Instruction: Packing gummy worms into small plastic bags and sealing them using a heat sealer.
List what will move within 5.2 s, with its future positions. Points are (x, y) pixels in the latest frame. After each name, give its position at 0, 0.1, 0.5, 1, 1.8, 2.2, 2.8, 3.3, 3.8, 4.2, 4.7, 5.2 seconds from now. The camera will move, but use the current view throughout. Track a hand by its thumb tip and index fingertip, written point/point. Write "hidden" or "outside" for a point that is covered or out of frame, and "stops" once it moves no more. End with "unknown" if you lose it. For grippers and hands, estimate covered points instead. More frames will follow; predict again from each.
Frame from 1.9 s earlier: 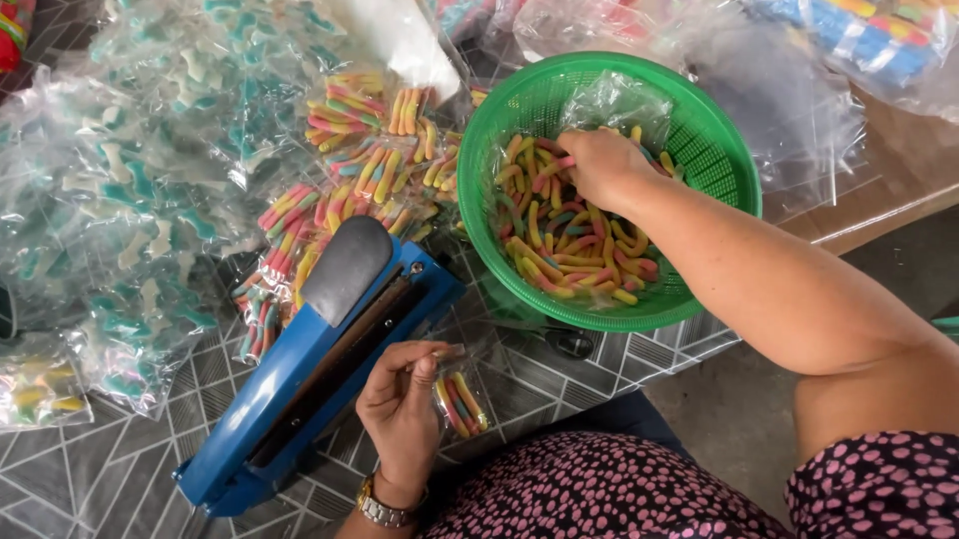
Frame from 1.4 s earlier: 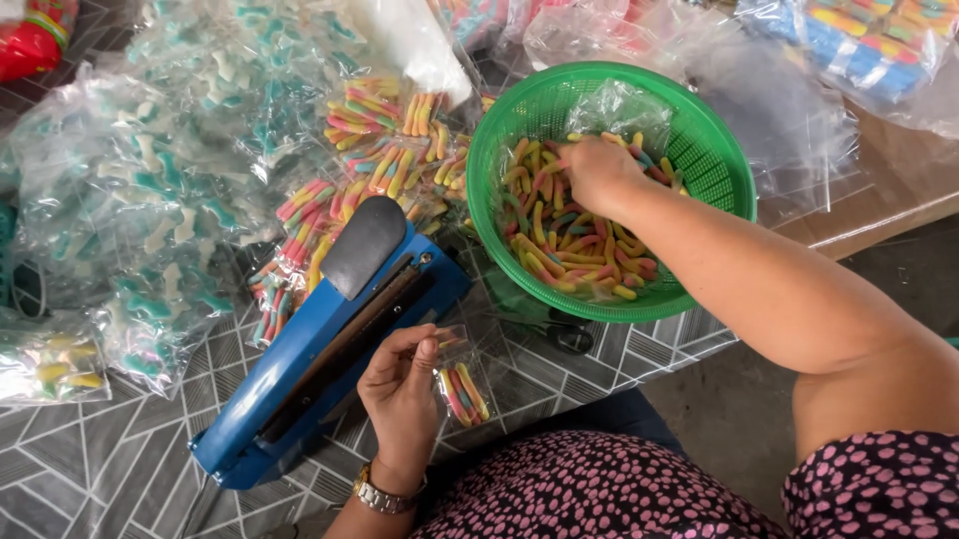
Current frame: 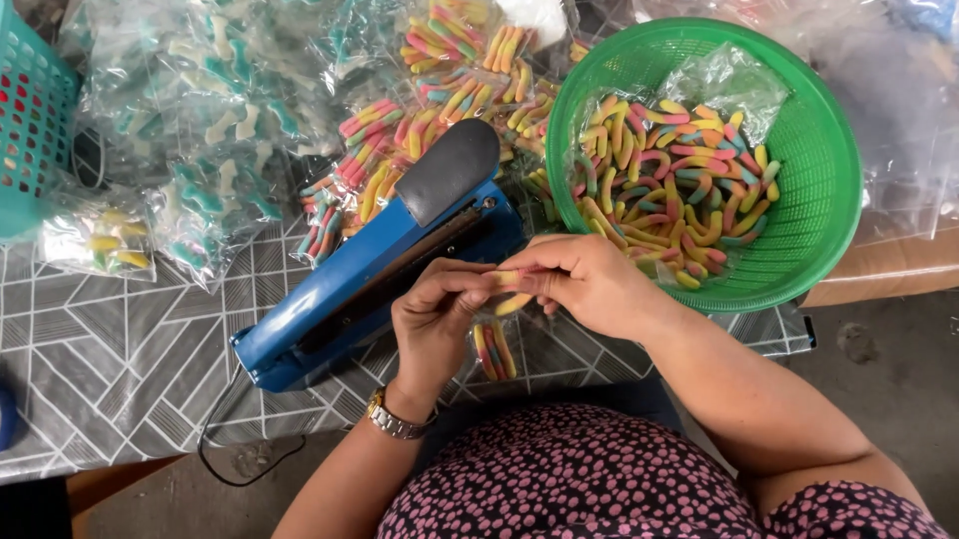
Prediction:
small clear bag with gummy worms: (493, 338) (493, 338) (495, 336) (493, 335) (494, 331) (494, 334) (493, 335) (478, 346) (465, 360) (477, 358) (496, 330) (491, 340)
bunch of pink and yellow gummy worms: (511, 289) (505, 285) (550, 238) (529, 237) (522, 257) (516, 248) (517, 258) (498, 266) (493, 275) (490, 293) (491, 300) (495, 318)
left hand: (491, 288)/(492, 286) (487, 283)/(491, 281) (489, 292)/(488, 281) (487, 288)/(490, 272) (493, 295)/(493, 274) (494, 290)/(494, 274) (498, 293)/(497, 269) (482, 288)/(480, 265) (477, 285)/(467, 281) (472, 277)/(472, 271) (510, 348)/(496, 315) (518, 345)/(507, 318)
right hand: (515, 281)/(501, 272) (509, 276)/(494, 266) (578, 233)/(554, 204) (547, 225)/(518, 211) (531, 241)/(498, 238) (522, 234)/(510, 236) (516, 252)/(508, 248) (493, 269)/(482, 260) (505, 269)/(483, 260) unknown

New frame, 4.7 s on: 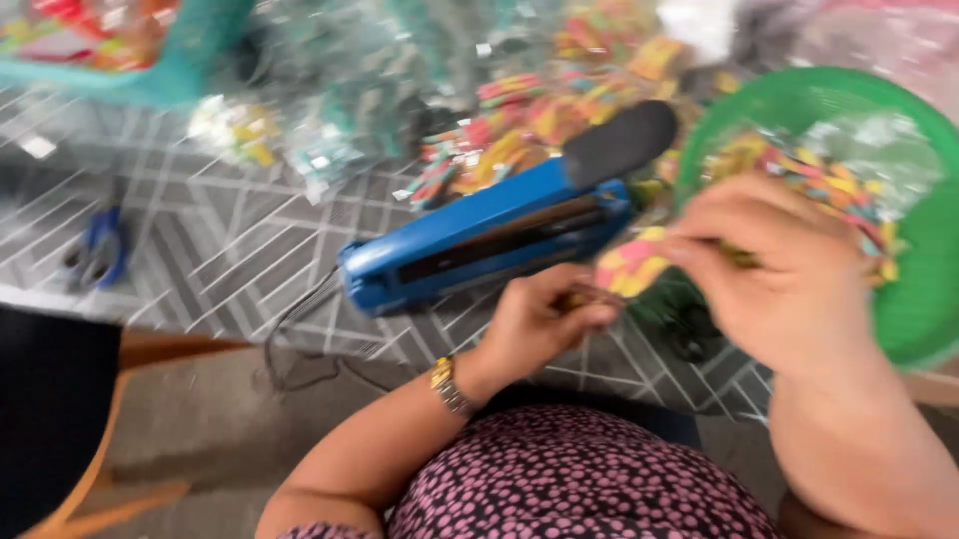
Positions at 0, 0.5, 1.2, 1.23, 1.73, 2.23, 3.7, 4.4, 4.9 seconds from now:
small clear bag with gummy worms: (607, 299) (605, 304) (562, 304) (558, 303) (532, 303) (536, 299) stops
bunch of pink and yellow gummy worms: (632, 262) (617, 286) (563, 294) (558, 292) (522, 275) (528, 271) stops
blue heat sealer: (498, 225) (498, 225) (498, 225) (498, 225) (498, 225) (498, 225) (520, 217) (517, 227) (517, 230)
left hand: (616, 319)/(611, 286) (627, 318)/(621, 292) (578, 289)/(572, 290) (570, 285)/(565, 289) (520, 276)/(522, 282) (538, 276)/(538, 286) (538, 275)/(548, 287) stops
right hand: (653, 243)/(655, 238) (617, 277)/(618, 254) (565, 248)/(577, 218) (563, 241)/(577, 213) (526, 297)/(509, 230) (524, 274)/(534, 215) (523, 107)/(579, 76) (550, 131)/(580, 112) (550, 137)/(571, 117)

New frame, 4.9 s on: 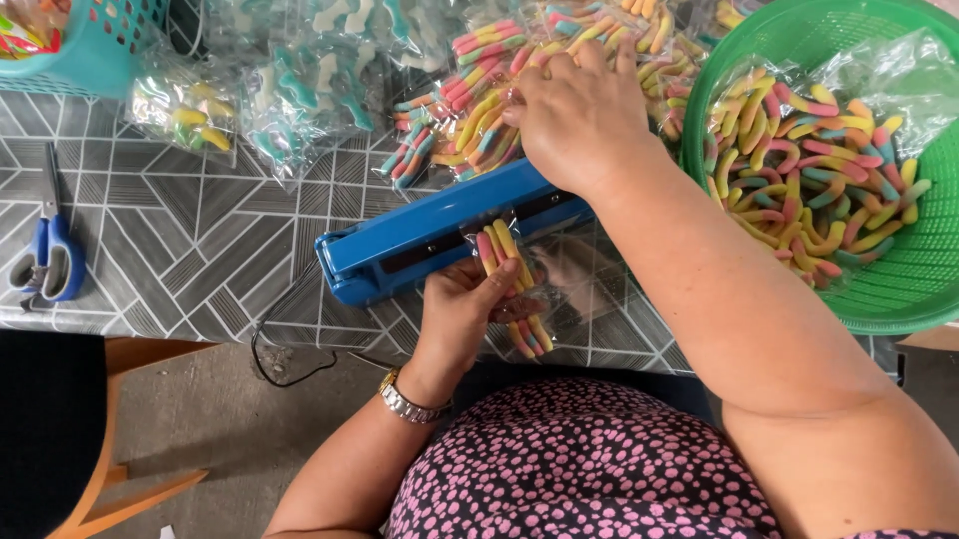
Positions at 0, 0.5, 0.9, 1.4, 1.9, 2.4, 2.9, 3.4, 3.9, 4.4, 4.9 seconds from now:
small clear bag with gummy worms: (512, 284) (513, 287) (513, 286) (514, 284) (513, 282) (514, 282) (514, 282) (514, 283) (516, 285) (518, 310) (514, 288)
left hand: (513, 263)/(526, 271) (521, 274)/(530, 274) (527, 275)/(536, 275) (526, 271)/(536, 270) (526, 269)/(536, 269) (526, 269)/(536, 268) (529, 277)/(536, 268) (525, 277)/(530, 270) (534, 273)/(523, 269) (532, 281)/(519, 280) (541, 276)/(527, 272)
right hand: (505, 104)/(526, 77) (514, 104)/(518, 61) (517, 105)/(515, 67) (519, 102)/(516, 74) (516, 103)/(521, 77) (515, 104)/(521, 85) (512, 98)/(520, 67) (497, 115)/(524, 111) (541, 232)/(515, 196) (494, 249)/(499, 240) (507, 210)/(520, 221)

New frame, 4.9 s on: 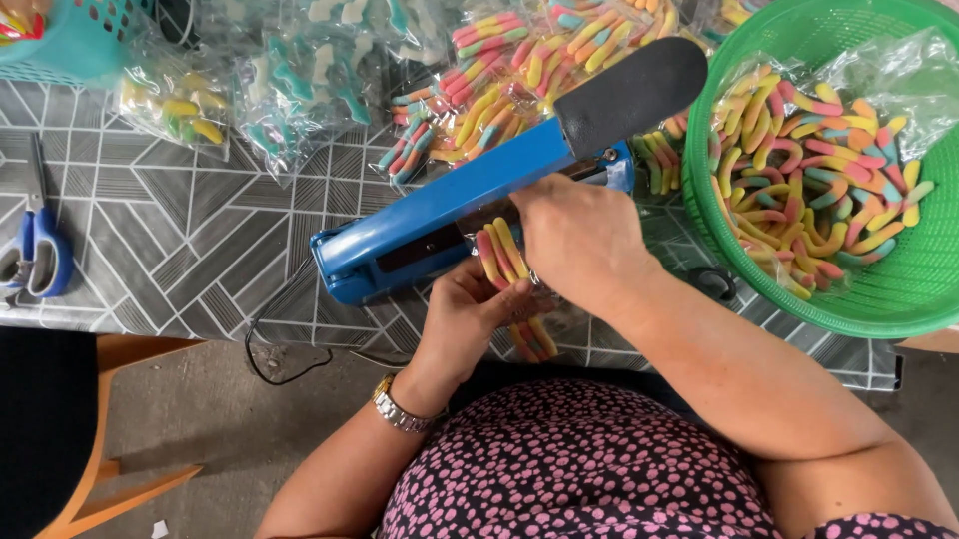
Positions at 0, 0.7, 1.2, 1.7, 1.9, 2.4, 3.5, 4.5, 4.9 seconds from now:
small clear bag with gummy worms: (515, 287) (519, 293) (561, 286) (637, 308) (857, 130) (629, 21) hidden hidden hidden
bunch of pink and yellow gummy worms: (502, 253) (515, 266) (559, 295) (687, 290) (953, 96) hidden hidden hidden hidden
small clear plastic bag: hidden hidden hidden hidden (586, 288) (586, 288) (566, 276) (601, 289) (600, 287)
left hand: (543, 276)/(529, 272) (551, 285)/(543, 276) (572, 326)/(579, 296) (601, 361)/(612, 329) (590, 355)/(600, 308) (563, 336)/(570, 316) (557, 290)/(555, 300) (584, 293)/(590, 278) (586, 300)/(585, 307)
right hand: (509, 209)/(522, 219) (522, 220)/(526, 217) (589, 268)/(606, 199) (661, 317)/(667, 289) (923, 91)/outside (801, 68)/(814, 44) (563, 303)/(571, 273) (602, 269)/(611, 285) (598, 274)/(599, 279)

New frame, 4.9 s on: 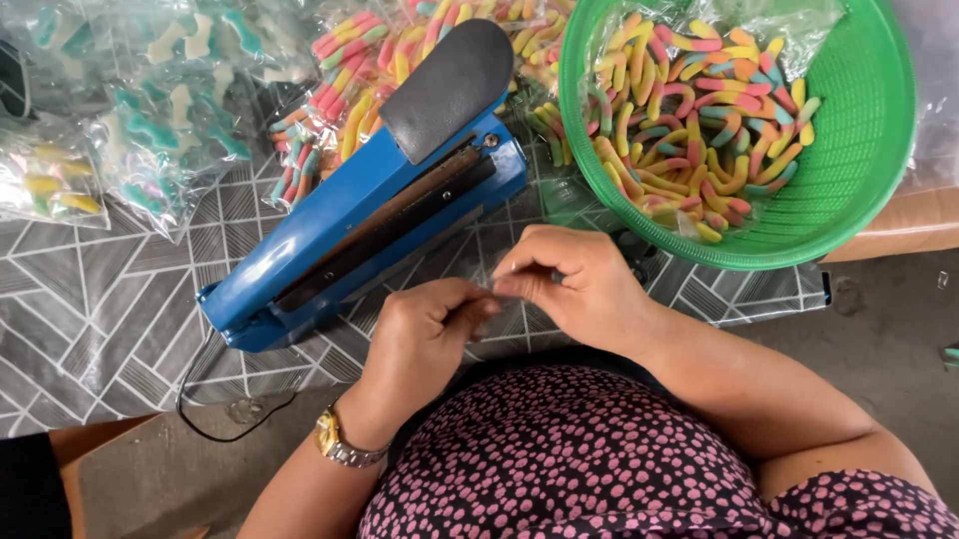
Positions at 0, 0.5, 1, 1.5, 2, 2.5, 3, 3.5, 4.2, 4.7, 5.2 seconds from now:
small clear plastic bag: (491, 287) (445, 293) (503, 304) (492, 300) (488, 307) (491, 306) (492, 308) (490, 308) (488, 315) (446, 369) (467, 348)
bunch of yellow and orange gummy worms: hidden hidden hidden hidden hidden (653, 39) (650, 29) (654, 58) (665, 135) (481, 261) (481, 266)
left hand: (493, 299)/(495, 305) (346, 333)/(330, 312) (503, 328)/(478, 345) (485, 303)/(504, 297) (483, 311)/(504, 286) (489, 311)/(509, 287) (492, 314)/(512, 291) (490, 316)/(512, 291) (482, 311)/(503, 305) (450, 309)/(473, 306) (476, 288)/(488, 284)
right hand: (491, 273)/(493, 278) (530, 261)/(538, 282) (519, 316)/(546, 328) (622, 189)/(611, 198) (657, 61)/(642, 57) (649, 57)/(653, 30) (632, 39)/(654, 33) (654, 41)/(641, 7) (666, 140)/(670, 108) (519, 274)/(492, 257) (514, 274)/(497, 263)

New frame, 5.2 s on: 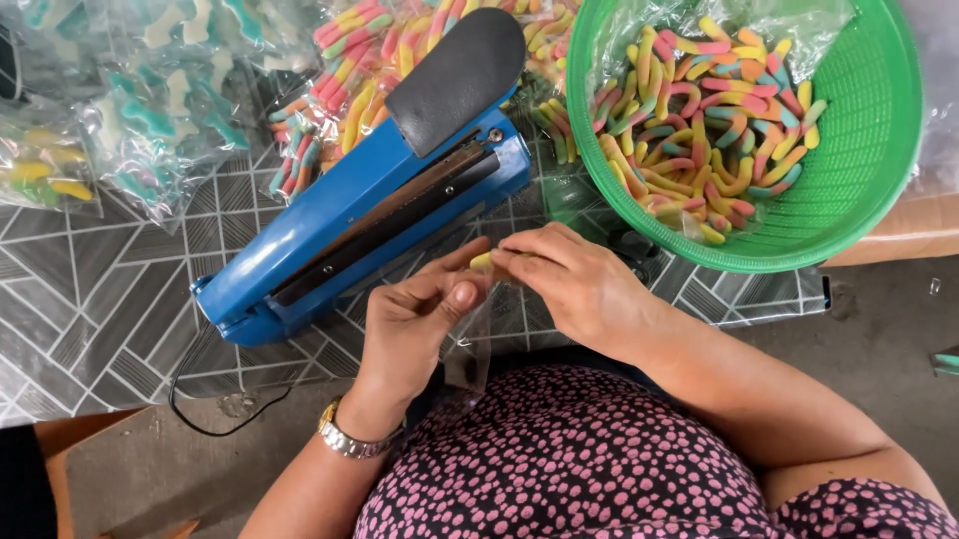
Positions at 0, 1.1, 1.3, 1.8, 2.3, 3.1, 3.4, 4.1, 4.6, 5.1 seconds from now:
small clear plastic bag: (468, 344) (484, 312) (485, 317) (474, 327) (478, 326) (489, 327) (493, 325) (493, 318) (517, 339) (501, 329)
bunch of yellow and orange gummy worms: (482, 262) (514, 275) (512, 276) (513, 283) (491, 283) (499, 284) (492, 283) (484, 285) (494, 302) (492, 311)
left hand: (477, 284)/(489, 280) (489, 303)/(502, 267) (495, 306)/(501, 268) (495, 318)/(493, 272) (512, 297)/(492, 255) (508, 311)/(472, 242) (500, 301)/(464, 237) (496, 297)/(460, 233) (497, 325)/(467, 249) (507, 316)/(454, 224)
right hand: (516, 271)/(499, 260) (544, 270)/(508, 263) (529, 277)/(507, 260) (522, 277)/(509, 263) (499, 274)/(490, 268) (507, 281)/(487, 257) (502, 276)/(485, 256) (502, 265)/(483, 247) (504, 284)/(490, 277) (490, 302)/(489, 291)

